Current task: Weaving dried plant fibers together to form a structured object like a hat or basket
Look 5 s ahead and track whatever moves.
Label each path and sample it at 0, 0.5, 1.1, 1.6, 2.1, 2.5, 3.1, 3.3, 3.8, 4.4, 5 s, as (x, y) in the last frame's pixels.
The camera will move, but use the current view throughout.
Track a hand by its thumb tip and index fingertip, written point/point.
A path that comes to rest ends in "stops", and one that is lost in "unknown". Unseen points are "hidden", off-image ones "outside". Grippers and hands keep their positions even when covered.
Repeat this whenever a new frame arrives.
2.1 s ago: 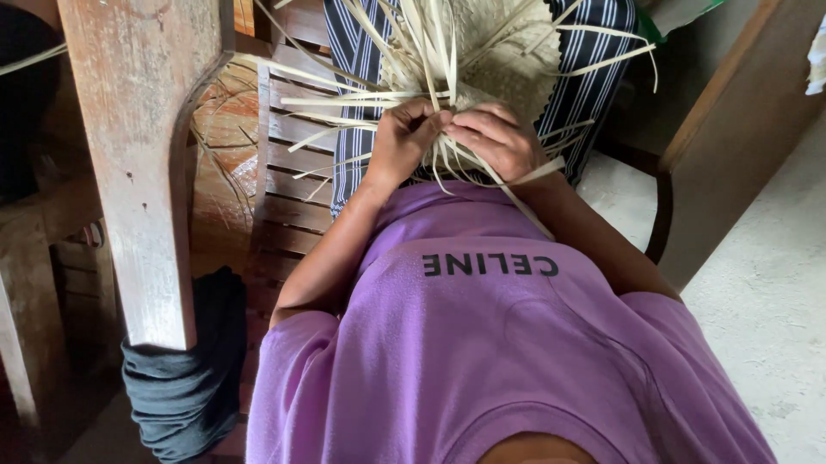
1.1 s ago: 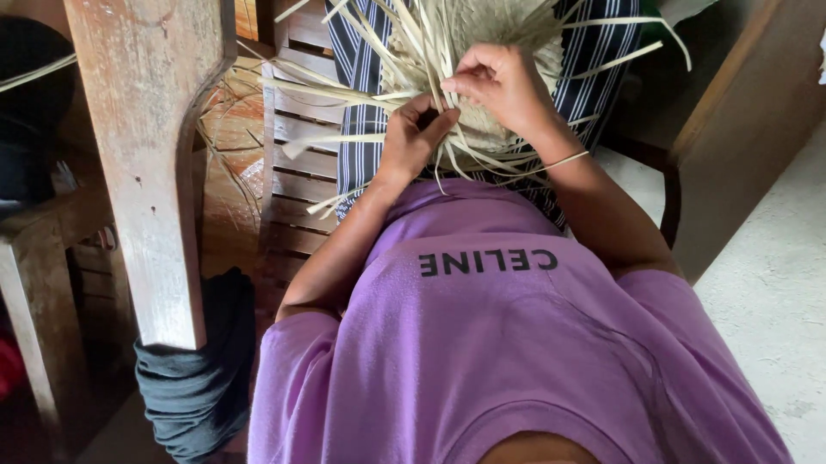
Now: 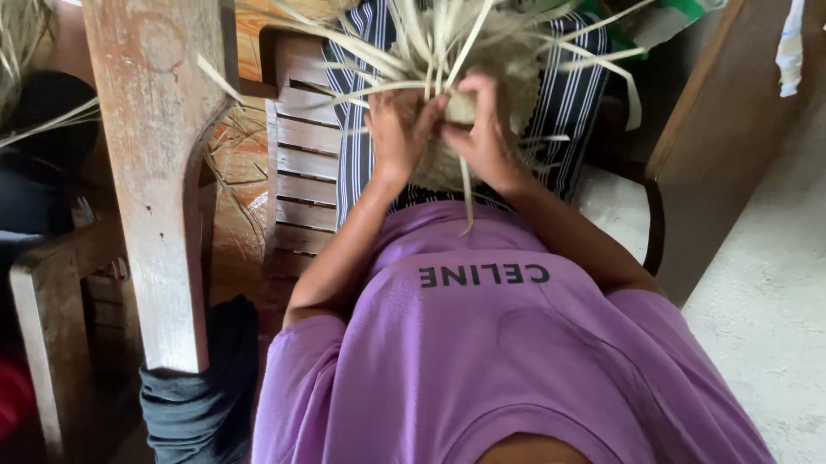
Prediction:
small woven palm-leaf basket with loose strands: (452, 108) (444, 104) (440, 103) (433, 108) (439, 114) (435, 120) (441, 119) (442, 118) (438, 126) (436, 132) (432, 138)
left hand: (443, 97)/(433, 116) (436, 104)/(429, 97) (421, 87)/(411, 106) (364, 155)/(383, 175) (413, 115)/(400, 125) (413, 131)/(398, 149) (406, 129)/(408, 129) (408, 131)/(410, 133) (411, 122)/(409, 128) (412, 130)/(417, 128) (411, 137)/(413, 141)
right hand: (442, 122)/(462, 88) (448, 99)/(437, 86) (437, 96)/(442, 95) (432, 100)/(426, 91) (432, 125)/(441, 85) (439, 141)/(443, 96) (435, 142)/(455, 84) (442, 142)/(456, 86) (429, 156)/(438, 111) (421, 130)/(421, 109) (416, 144)/(415, 130)

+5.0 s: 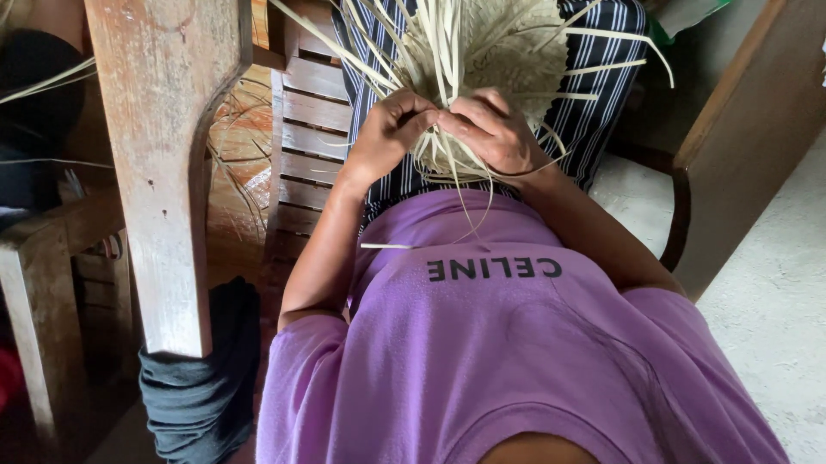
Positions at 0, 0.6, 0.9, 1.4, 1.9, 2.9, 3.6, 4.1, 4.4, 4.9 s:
small woven palm-leaf basket with loose strands: (458, 119) (459, 125) (460, 121) (454, 124) (456, 126) (456, 96) (452, 92) (438, 99) (425, 100) (436, 101)
left hand: (437, 117)/(438, 121) (447, 130)/(435, 136) (441, 117)/(433, 133) (434, 115)/(436, 118) (437, 115)/(422, 136) (416, 84)/(408, 102) (422, 71)/(407, 96) (402, 82)/(386, 106) (389, 80)/(393, 81) (397, 82)/(384, 110)
right hand: (439, 124)/(442, 109) (442, 107)/(443, 105) (488, 74)/(458, 93) (444, 105)/(444, 110) (444, 140)/(450, 125) (492, 69)/(496, 43) (525, 83)/(495, 64) (450, 137)/(481, 65) (447, 143)/(473, 81) (468, 135)/(481, 79)

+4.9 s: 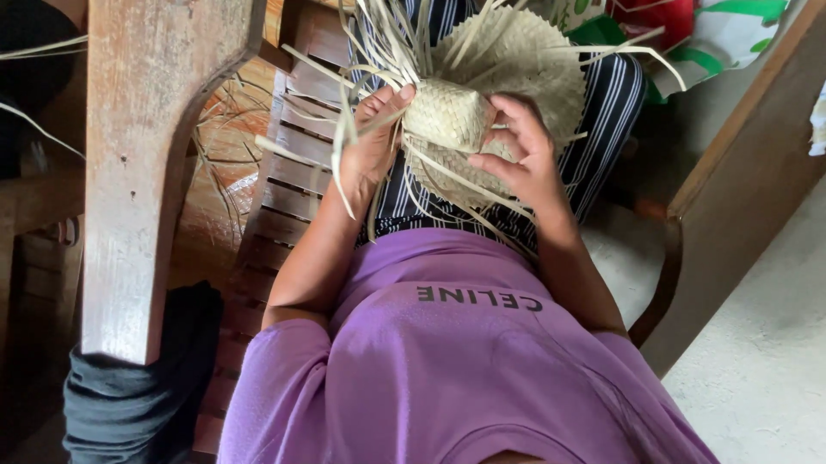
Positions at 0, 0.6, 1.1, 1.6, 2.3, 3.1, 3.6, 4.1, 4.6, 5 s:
small woven palm-leaf basket with loose strands: (445, 116) (443, 119) (425, 112) (417, 111) (413, 111) (406, 125) (415, 116) (444, 123) (438, 138) (422, 143)
left hand: (408, 91)/(391, 119) (404, 95)/(403, 112) (397, 88)/(407, 84) (394, 86)/(397, 92) (390, 100)/(398, 86) (400, 100)/(398, 102) (389, 90)/(403, 97) (415, 105)/(423, 92) unknown
right hand: (473, 155)/(493, 100) (497, 138)/(494, 103) (429, 157)/(454, 120) (417, 151)/(432, 123) (449, 125)/(447, 115) (424, 148)/(437, 141) (448, 145)/(452, 122) (484, 134)/(480, 103) (443, 175)/(467, 118) (430, 189)/(440, 143)

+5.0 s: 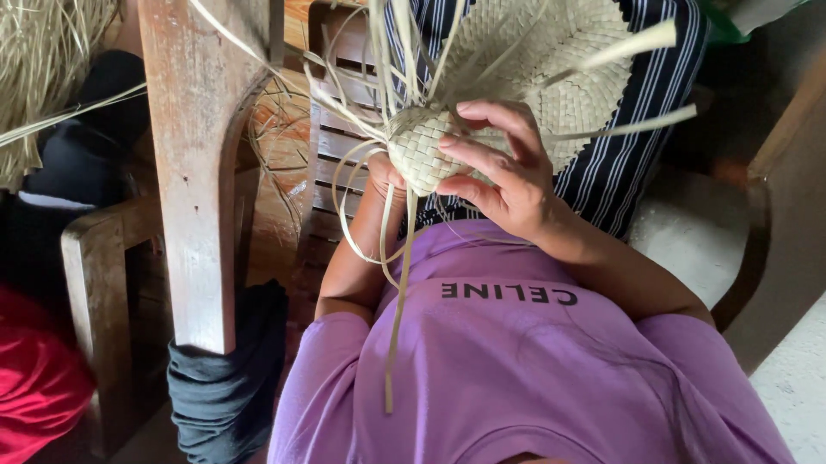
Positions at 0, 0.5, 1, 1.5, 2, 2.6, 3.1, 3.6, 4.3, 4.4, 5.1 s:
small woven palm-leaf basket with loose strands: (426, 146) (431, 144) (432, 147) (441, 153) (452, 148) (447, 147) (446, 147) (438, 149) (443, 167) (444, 168) (450, 173)
right hand: (440, 189)/(443, 144) (452, 190)/(446, 166) (445, 192)/(468, 173) (451, 202)/(457, 182) (463, 194)/(470, 171) (458, 197)/(468, 144) (446, 196)/(477, 124) (450, 193)/(477, 139) (481, 166)/(457, 144) (480, 175)/(457, 145) (489, 170)/(469, 145)

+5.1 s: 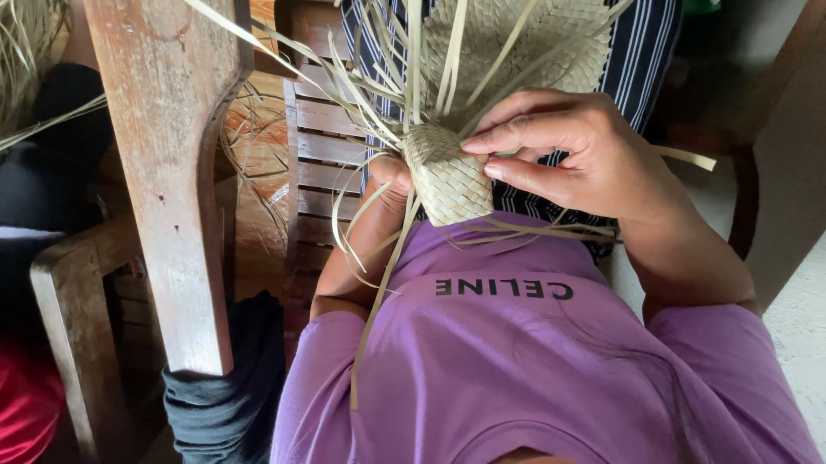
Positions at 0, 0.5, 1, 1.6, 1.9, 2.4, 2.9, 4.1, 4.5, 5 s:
small woven palm-leaf basket with loose strands: (447, 173) (448, 161) (475, 175) (445, 145) (458, 156) (479, 160) (485, 167) (490, 173) (493, 163) (472, 151)
right hand: (486, 167)/(465, 142) (477, 185)/(485, 142) (533, 162)/(527, 165) (472, 180)/(465, 134) (491, 189)/(464, 166) (514, 175)/(504, 169) (514, 197)/(481, 176) (528, 203)/(524, 182) (506, 214)/(484, 180) (477, 219)/(501, 158)

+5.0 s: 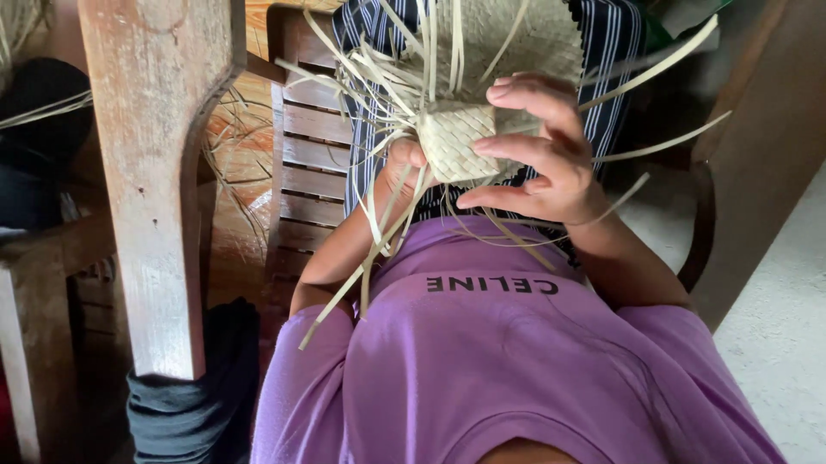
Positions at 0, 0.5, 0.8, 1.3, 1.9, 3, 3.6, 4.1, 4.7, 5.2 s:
small woven palm-leaf basket with loose strands: (457, 140) (453, 139) (467, 142) (449, 142) (445, 149) (465, 155) (467, 144) (469, 147) (470, 133) (475, 127)
left hand: (431, 126)/(490, 102) (423, 111)/(474, 89) (422, 120)/(469, 103) (398, 146)/(431, 131) (393, 168)/(425, 156) (417, 142)/(456, 134) (418, 129)/(473, 119) (422, 130)/(490, 124) (418, 114)/(464, 106) (423, 104)/(473, 97)
right hand: (461, 202)/(484, 142) (477, 194)/(512, 102) (469, 197)/(479, 92) (483, 178)/(508, 85) (493, 170)/(489, 101) (502, 165)/(491, 106) (496, 176)/(493, 155) (483, 191)/(487, 161) (489, 176)/(522, 144) (493, 165)/(507, 129)

